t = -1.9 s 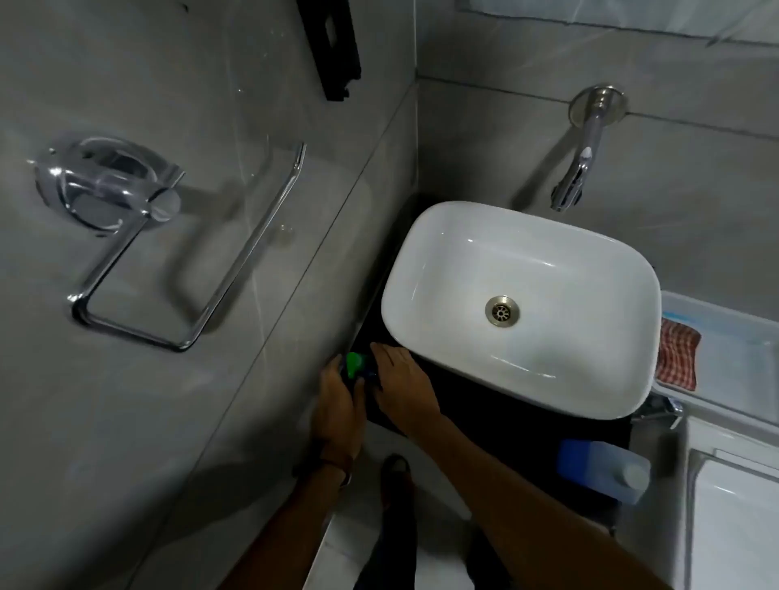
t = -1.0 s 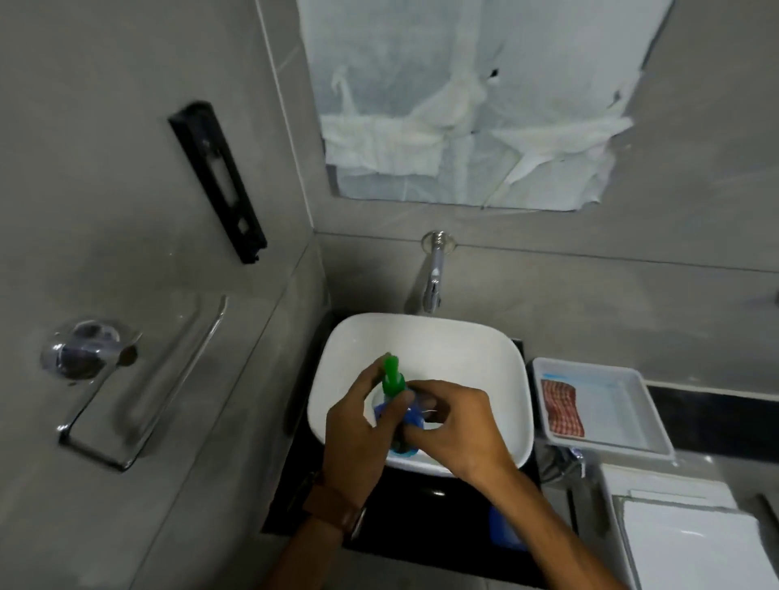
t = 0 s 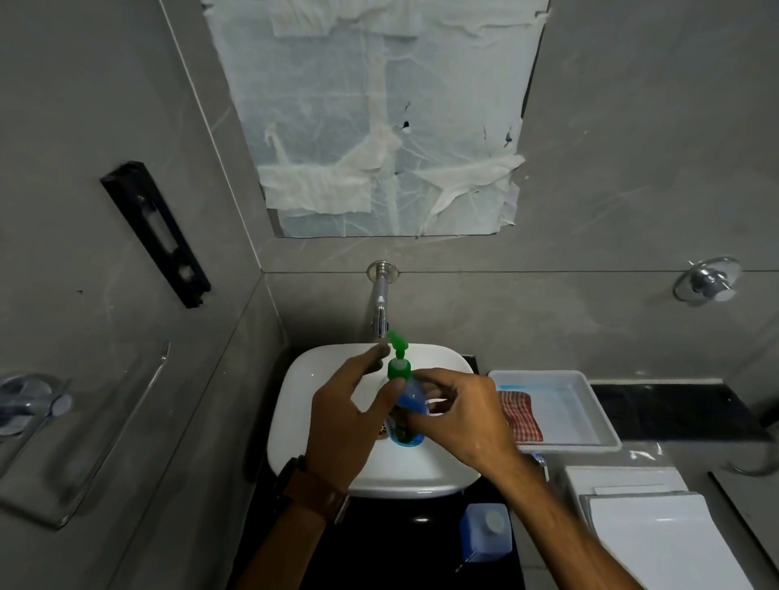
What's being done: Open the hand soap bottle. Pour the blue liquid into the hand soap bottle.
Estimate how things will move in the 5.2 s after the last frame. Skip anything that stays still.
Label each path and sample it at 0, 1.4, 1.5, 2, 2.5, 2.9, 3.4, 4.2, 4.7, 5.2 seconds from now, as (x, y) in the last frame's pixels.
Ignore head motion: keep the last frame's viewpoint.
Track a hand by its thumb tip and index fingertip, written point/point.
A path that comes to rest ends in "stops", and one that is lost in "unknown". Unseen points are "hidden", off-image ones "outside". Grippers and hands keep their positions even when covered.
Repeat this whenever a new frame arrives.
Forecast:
clear hand soap bottle: (408, 414) (382, 523) (377, 520) (371, 523) stops
green soap pump: (399, 359) (278, 521) (280, 514) (289, 513) (293, 520) stops
square blue liquid bottle: (486, 533) (486, 533) (486, 533) (486, 533) (486, 533) (486, 533) (496, 534) (465, 329) (443, 310) (433, 325)
white bottle cap: (495, 522) (495, 522) (495, 522) (495, 522) (495, 522) (495, 522) (499, 525) (472, 259) (448, 231) (429, 249)
left hand: (398, 386)/(385, 353) (298, 514)/(293, 524) (299, 506)/(294, 518) (303, 507)/(297, 522) (316, 571)/(318, 581) (450, 581)/(436, 540) (491, 561)/(479, 503) (480, 282)/(476, 239) (415, 248)/(431, 213) (448, 262)/(446, 215)
right hand: (403, 410)/(406, 376) (379, 545)/(375, 511) (372, 547)/(367, 509) (368, 555)/(378, 506) outside/(434, 572) (509, 581)/(512, 538) (498, 569)/(499, 510) (471, 349)/(477, 281) (441, 325)/(460, 258) (428, 341)/(444, 275)

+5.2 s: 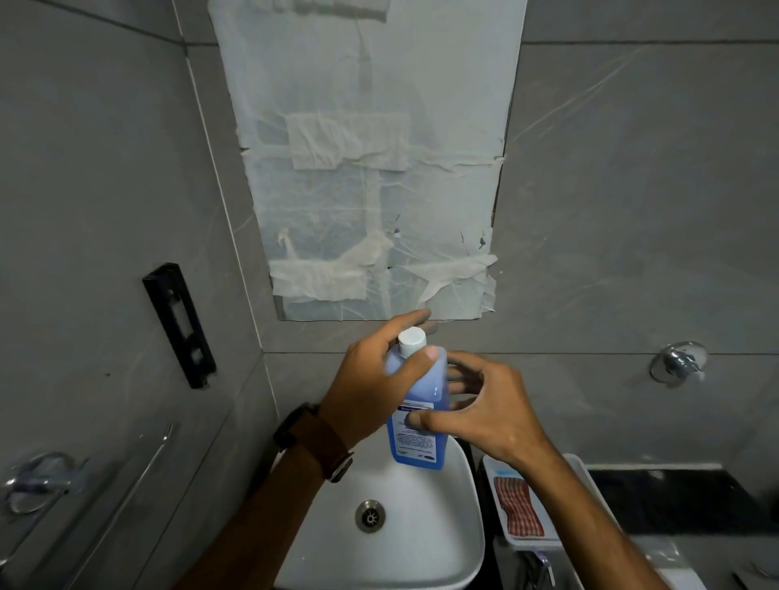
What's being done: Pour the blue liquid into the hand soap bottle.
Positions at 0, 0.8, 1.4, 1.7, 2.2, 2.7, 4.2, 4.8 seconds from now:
clear hand soap bottle: outside outside outside outside outside outside (410, 511) (410, 505)
square blue liquid bottle: (417, 406) (445, 565) outside outside outside outside (473, 430) (476, 423)
white bottle cap: (413, 341) (323, 539) outside outside hidden hidden outside outside
left hand: (429, 351)/(427, 313) (336, 550)/(322, 527) outside outside outside outside (430, 504)/(413, 464) (428, 500)/(411, 457)
right hand: (413, 421)/(427, 362) outside/(455, 524) outside outside outside outside (486, 470)/(476, 406) (487, 458)/(483, 400)

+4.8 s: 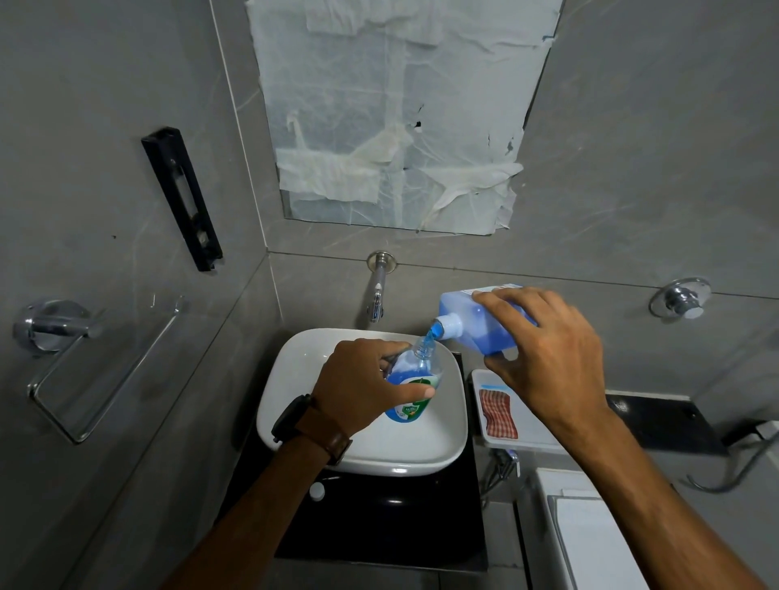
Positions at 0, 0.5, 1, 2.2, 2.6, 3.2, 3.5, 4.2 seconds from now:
clear hand soap bottle: (411, 386) (413, 383) (413, 384) (412, 387) (412, 387) (412, 387) (413, 384) (360, 470)
square blue liquid bottle: (482, 321) (484, 318) (490, 312) (497, 311) (497, 310) (496, 311) (483, 322) (453, 452)
left hand: (430, 380)/(414, 347) (431, 376)/(416, 344) (430, 378)/(415, 348) (433, 383)/(418, 353) (429, 385)/(416, 352) (430, 387)/(414, 353) (433, 384)/(418, 351) (374, 492)/(366, 450)
right hand: (488, 353)/(493, 298) (490, 349)/(494, 295) (490, 346)/(496, 290) (494, 345)/(501, 290) (492, 345)/(500, 289) (490, 344)/(497, 289) (487, 354)/(489, 299) (447, 483)/(462, 429)

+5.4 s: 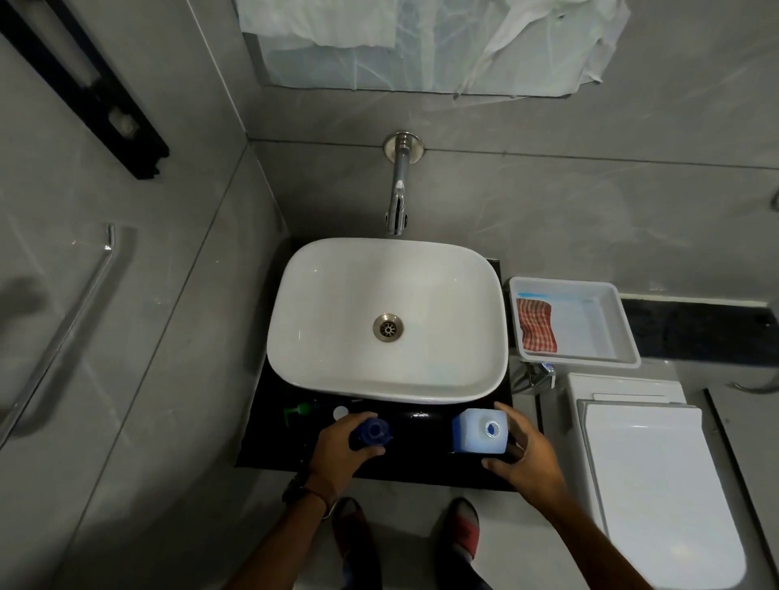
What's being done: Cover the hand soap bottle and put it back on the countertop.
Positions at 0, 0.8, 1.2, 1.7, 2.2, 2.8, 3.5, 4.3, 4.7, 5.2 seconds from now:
clear hand soap bottle: (371, 434) (377, 433) (383, 438) (402, 426) (435, 375) (438, 355) (441, 340) (430, 333) (354, 356) (277, 407)
green soap pump: (298, 412) (292, 404) (283, 402) (268, 400) (335, 336) (432, 326) (442, 300) (423, 301) (333, 331) (255, 397)
left hand: (383, 455)/(373, 418) (302, 402)/(302, 417) (309, 394)/(302, 407) (280, 400)/(280, 402) (355, 348)/(336, 336) (437, 357)/(423, 306) (461, 337)/(451, 282) (423, 327)/(409, 282) (330, 369)/(310, 332) (255, 431)/(253, 412)
right hand: (489, 472)/(497, 413) (371, 470)/(385, 419) (371, 462)/(374, 427) (384, 448)/(390, 409) (416, 394)/(427, 358) (417, 371)/(434, 327) (420, 351)/(438, 310) (405, 349)/(427, 302) (332, 381)/(346, 334) (263, 427)/(268, 395)

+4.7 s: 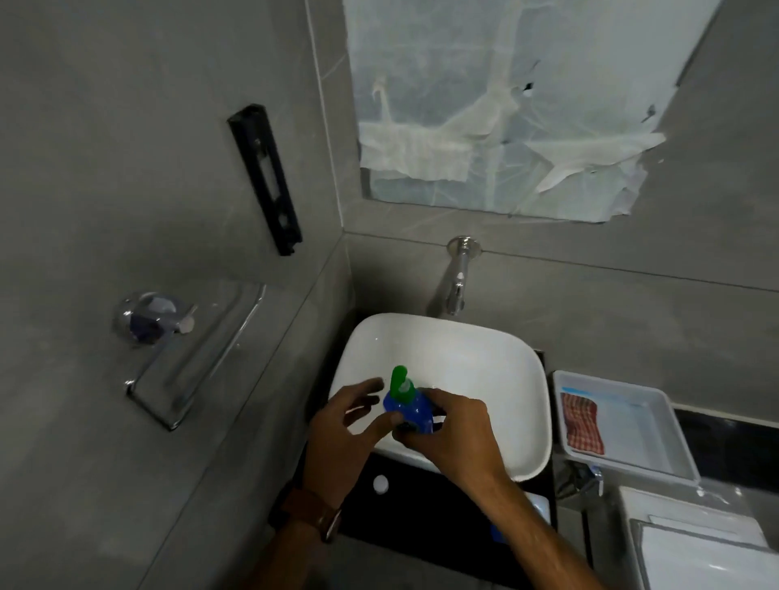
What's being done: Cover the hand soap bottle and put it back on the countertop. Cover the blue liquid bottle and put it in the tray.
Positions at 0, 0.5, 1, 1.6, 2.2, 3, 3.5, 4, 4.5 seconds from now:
clear hand soap bottle: (413, 411) (327, 457) (315, 463) stops
green soap pump: (402, 384) (314, 442) (303, 452) stops
square blue liquid bottle: (531, 512) (531, 512) (531, 512) (531, 512) (531, 512) (565, 469) (616, 382) (602, 376) (595, 382)
white bottle cap: (381, 484) (381, 484) (381, 484) (381, 484) (379, 490) (562, 430) (646, 318) (634, 306) (619, 313)
left hand: (398, 414)/(384, 382) (309, 475)/(310, 456) (299, 478)/(294, 464) (350, 510)/(351, 501) (384, 502)/(381, 484) (572, 453)/(569, 426) (639, 332)/(663, 310) (632, 325)/(644, 295) (611, 324)/(630, 298)
right hand: (394, 428)/(408, 391) (316, 474)/(322, 445) (317, 470)/(309, 448) (375, 525)/(377, 492) (526, 573)/(544, 530) (547, 494)/(577, 440) (605, 405)/(637, 342) (590, 399)/(626, 333) (578, 402)/(615, 337)

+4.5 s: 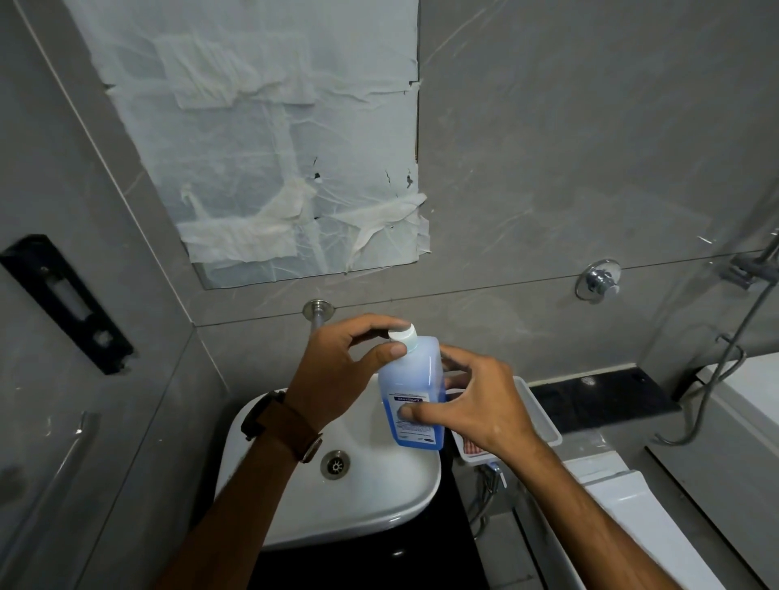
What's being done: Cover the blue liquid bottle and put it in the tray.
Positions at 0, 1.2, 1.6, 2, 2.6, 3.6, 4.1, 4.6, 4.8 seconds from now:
square blue liquid bottle: (413, 392) (406, 397) (409, 402) (417, 458) (422, 544) (435, 541) (516, 417) (524, 385) (520, 384)
white bottle cap: (403, 333) (393, 343) (402, 355) (413, 422) (421, 534) (438, 533) (517, 408) (525, 380) (522, 379)
left hand: (399, 344)/(403, 321) (405, 349)/(402, 319) (385, 361)/(385, 340) (406, 452)/(397, 406) (416, 572)/(404, 516) (424, 574)/(422, 523) (513, 431)/(507, 416) (528, 388)/(520, 382) (523, 388)/(516, 381)
right hand: (401, 413)/(415, 351) (397, 418)/(413, 350) (401, 423)/(416, 362) (412, 485)/(420, 418) (422, 579)/(423, 518) (438, 566)/(432, 518) (523, 425)/(523, 405) (531, 398)/(529, 384) (527, 397)/(528, 388)

